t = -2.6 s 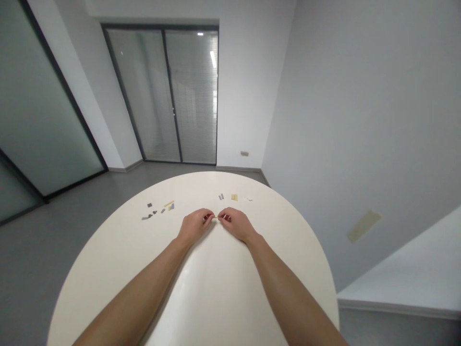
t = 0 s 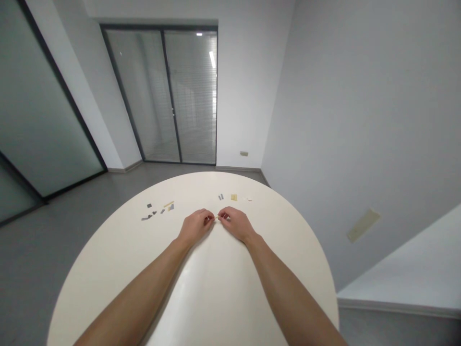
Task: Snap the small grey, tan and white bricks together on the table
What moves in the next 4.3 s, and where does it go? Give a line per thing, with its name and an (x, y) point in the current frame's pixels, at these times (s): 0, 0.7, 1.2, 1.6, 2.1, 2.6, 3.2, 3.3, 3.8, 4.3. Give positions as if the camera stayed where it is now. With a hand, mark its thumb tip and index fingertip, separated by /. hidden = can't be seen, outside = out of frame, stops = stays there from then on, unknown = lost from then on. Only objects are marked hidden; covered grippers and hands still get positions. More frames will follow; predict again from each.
tan brick: (217, 217) (216, 218) (215, 219) (216, 219) (216, 219) (217, 220) (216, 220) (217, 220) (218, 220) (225, 208)

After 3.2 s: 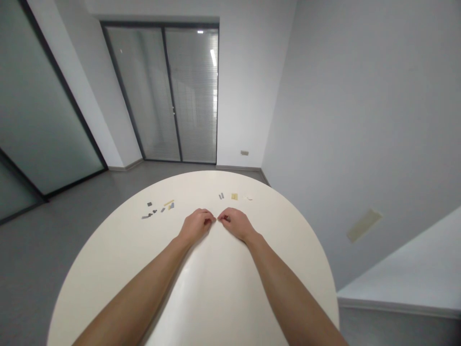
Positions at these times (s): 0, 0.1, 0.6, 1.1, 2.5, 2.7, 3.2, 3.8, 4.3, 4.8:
tan brick: (217, 219) (218, 219) (218, 219) (225, 208) (229, 196) stops
grey brick: (172, 206) (172, 206) (172, 206) (172, 206) (172, 206) (172, 206) (172, 206) (173, 203) (193, 209) (215, 216)
left hand: (209, 221)/(216, 222) (209, 221)/(216, 222) (208, 219)/(213, 220) (211, 218)/(214, 216) (212, 218)/(216, 217) (212, 218)/(216, 218) (202, 215)/(204, 213) (194, 213)/(184, 203) (203, 215)/(203, 208) (212, 220)/(216, 211)
right hand: (223, 220)/(219, 221) (223, 220)/(218, 220) (222, 221)/(218, 221) (224, 216)/(222, 213) (222, 209)/(229, 199) (222, 208)/(228, 196) (226, 215)/(229, 206) (225, 216)/(229, 207) (226, 216)/(228, 207) (220, 219)/(216, 218)

